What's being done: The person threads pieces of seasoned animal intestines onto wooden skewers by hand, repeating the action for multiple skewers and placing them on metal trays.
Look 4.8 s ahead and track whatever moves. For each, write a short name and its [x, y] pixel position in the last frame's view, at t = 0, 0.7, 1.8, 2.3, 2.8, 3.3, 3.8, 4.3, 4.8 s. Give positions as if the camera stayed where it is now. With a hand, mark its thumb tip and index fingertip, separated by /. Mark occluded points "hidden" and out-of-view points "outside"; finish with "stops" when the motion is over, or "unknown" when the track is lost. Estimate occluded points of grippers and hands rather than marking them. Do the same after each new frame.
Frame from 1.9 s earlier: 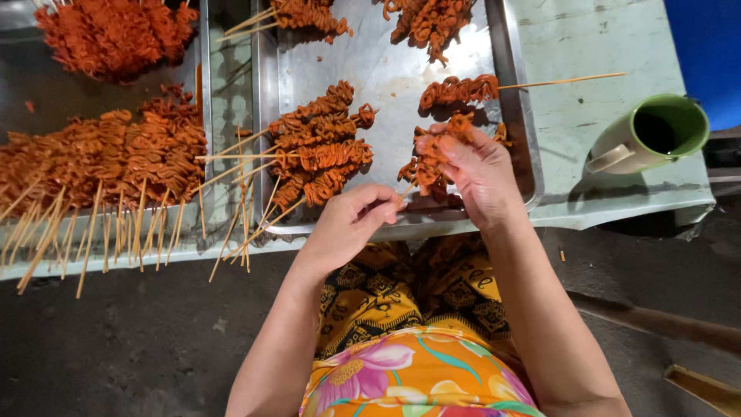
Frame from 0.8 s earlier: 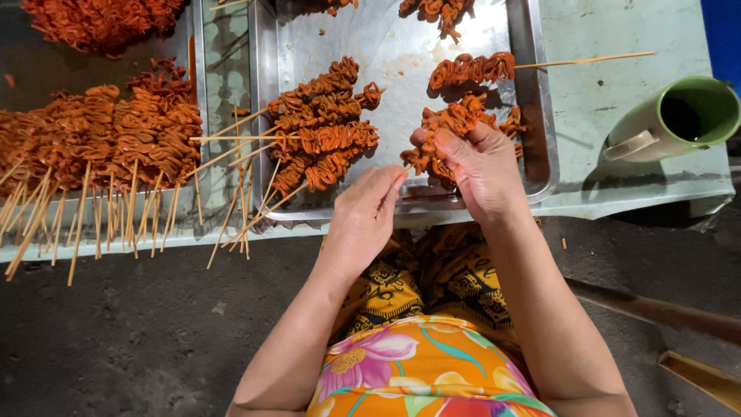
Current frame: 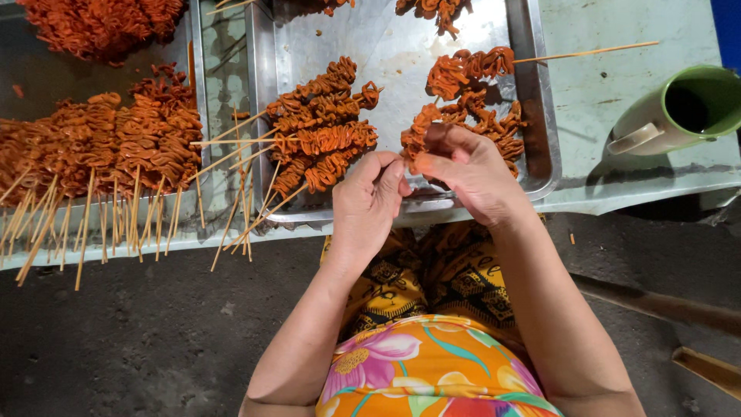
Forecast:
wooden skewer with orange intestines: [421, 134] [418, 135] [395, 114] [382, 106] [434, 127] [444, 139] [436, 141] [438, 148] [435, 151]
short orange intestine piece: hidden hidden [423, 166] [450, 175] hidden hidden hidden hidden hidden
left hand: [401, 165]/[405, 167] [397, 164]/[399, 160] [376, 156]/[373, 148] [366, 148]/[358, 140] [403, 167]/[399, 156] [412, 180]/[408, 171] [405, 177]/[401, 165] [412, 182]/[413, 166] [406, 180]/[408, 166]
right hand: [426, 163]/[424, 141] [435, 159]/[427, 147] [431, 172]/[423, 157] [449, 179]/[440, 159] [425, 176]/[420, 146] [427, 163]/[429, 124] [503, 103]/[482, 113] [456, 137]/[449, 128] [496, 102]/[468, 101]

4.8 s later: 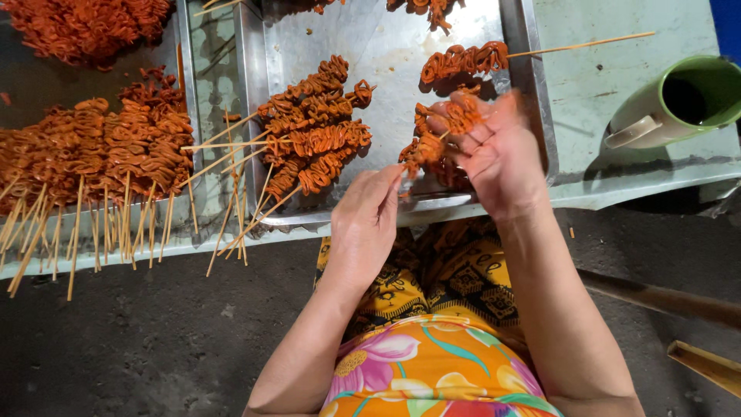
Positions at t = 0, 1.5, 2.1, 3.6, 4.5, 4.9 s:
wooden skewer with orange intestines: [425, 151] [372, 100] [401, 114] [427, 133] [433, 139] [418, 138]
left hand: [396, 181]/[398, 167] [358, 154]/[361, 145] [374, 157]/[374, 148] [392, 163]/[391, 156] [395, 168]/[393, 160] [381, 164]/[379, 156]
right hand: [486, 100]/[458, 100] [471, 170]/[472, 154] [491, 117]/[487, 108] [469, 133]/[465, 119] [486, 113]/[482, 99] [477, 141]/[474, 114]

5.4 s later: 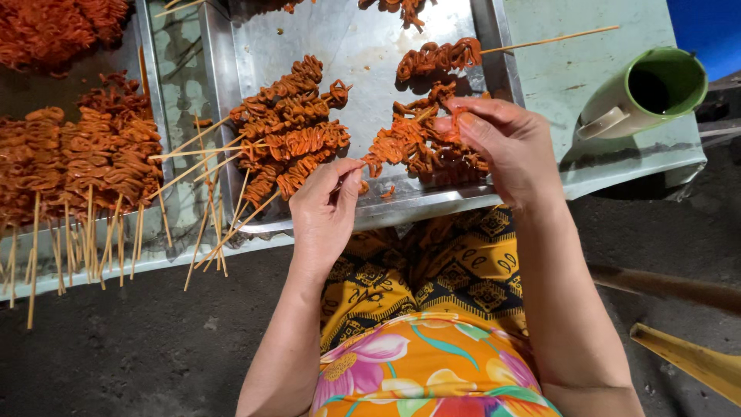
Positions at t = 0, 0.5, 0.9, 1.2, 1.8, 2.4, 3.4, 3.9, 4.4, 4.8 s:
wooden skewer with orange intestines: [396, 141] [405, 151] [406, 151] [403, 150] [399, 147] [403, 143] [410, 145] [422, 151] [407, 142] [412, 145]
orange intestine strand: [452, 125] [450, 120] [448, 122] [444, 121] [439, 118] [440, 107] [444, 126] [446, 142] [443, 133] [444, 124]
left hand: [359, 172]/[356, 163] [366, 177]/[364, 168] [368, 177]/[365, 168] [366, 176]/[362, 168] [364, 177]/[361, 168] [366, 179]/[363, 170] [362, 186]/[365, 167] [378, 187]/[377, 174] [365, 183]/[361, 171] [369, 185]/[366, 173]
right hand: [466, 120]/[461, 102] [464, 106]/[464, 103] [459, 109]/[461, 104] [456, 111]/[459, 104] [455, 117]/[452, 107] [453, 109]/[450, 94] [457, 124]/[456, 109] [454, 129]/[453, 120] [459, 132]/[455, 116] [466, 116]/[464, 97]

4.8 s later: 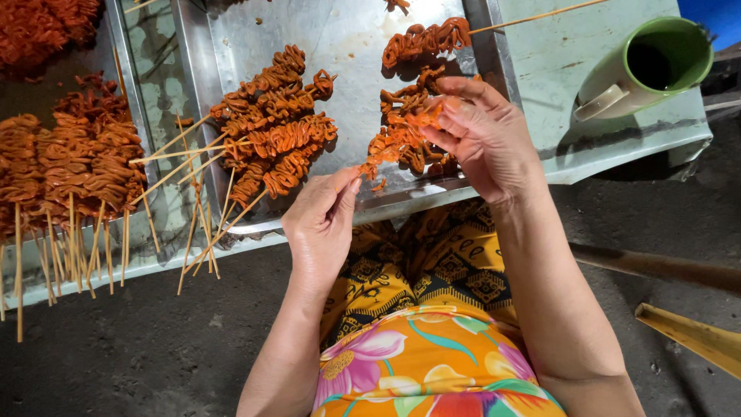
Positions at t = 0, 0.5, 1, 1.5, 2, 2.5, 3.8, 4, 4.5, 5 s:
wooden skewer with orange intestines: [398, 138] [397, 138] [396, 141] [395, 142] [376, 131] [382, 133] [373, 131] [372, 132] [384, 140] [391, 141]
orange intestine strand: hidden hidden hidden hidden hidden [422, 168] [458, 135] [436, 126] [433, 122] [430, 121]
left hand: [356, 181]/[352, 169] [358, 181]/[354, 169] [358, 181]/[354, 169] [356, 180]/[352, 170] [342, 173]/[339, 163] [348, 169]/[344, 160] [341, 170]/[337, 160] [342, 170]/[336, 161] [348, 176]/[345, 164] [355, 177]/[353, 167]
right hand: [453, 105]/[451, 85] [444, 111]/[439, 94] [436, 128]/[435, 106] [458, 105]/[453, 91] [461, 127]/[455, 116] [413, 174]/[427, 157] [470, 106]/[483, 107] [443, 118]/[449, 108] [446, 104]/[444, 92] [441, 109]/[441, 95]

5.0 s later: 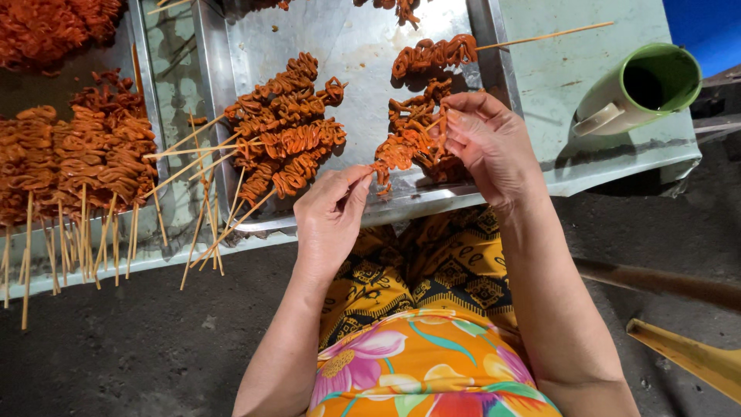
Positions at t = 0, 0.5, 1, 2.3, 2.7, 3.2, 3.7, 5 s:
orange intestine strand: [441, 127] [443, 129] [437, 128] [451, 136] [438, 132] [455, 114] [449, 119] [444, 128]
right hand: [453, 116]/[453, 103] [453, 116]/[451, 103] [451, 118]/[445, 106] [459, 111]/[444, 86] [440, 147]/[440, 136] [466, 111]/[473, 101] [463, 112]/[465, 102] [458, 113]/[445, 110]

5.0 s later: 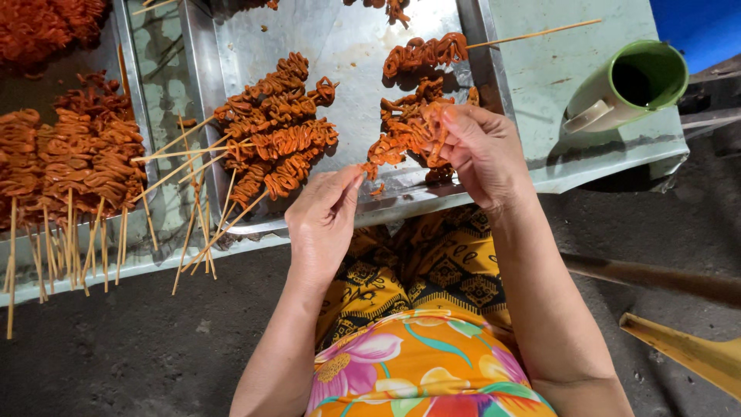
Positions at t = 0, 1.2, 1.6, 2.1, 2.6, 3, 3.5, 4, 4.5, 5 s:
right hand: [452, 112]/[438, 110] [443, 121]/[439, 135] [458, 114]/[444, 120] [445, 103]/[442, 89] [447, 111]/[442, 102] [448, 111]/[444, 101] [445, 116]/[441, 104] [442, 120]/[441, 106] [437, 123]/[434, 111] [438, 119]/[425, 93]

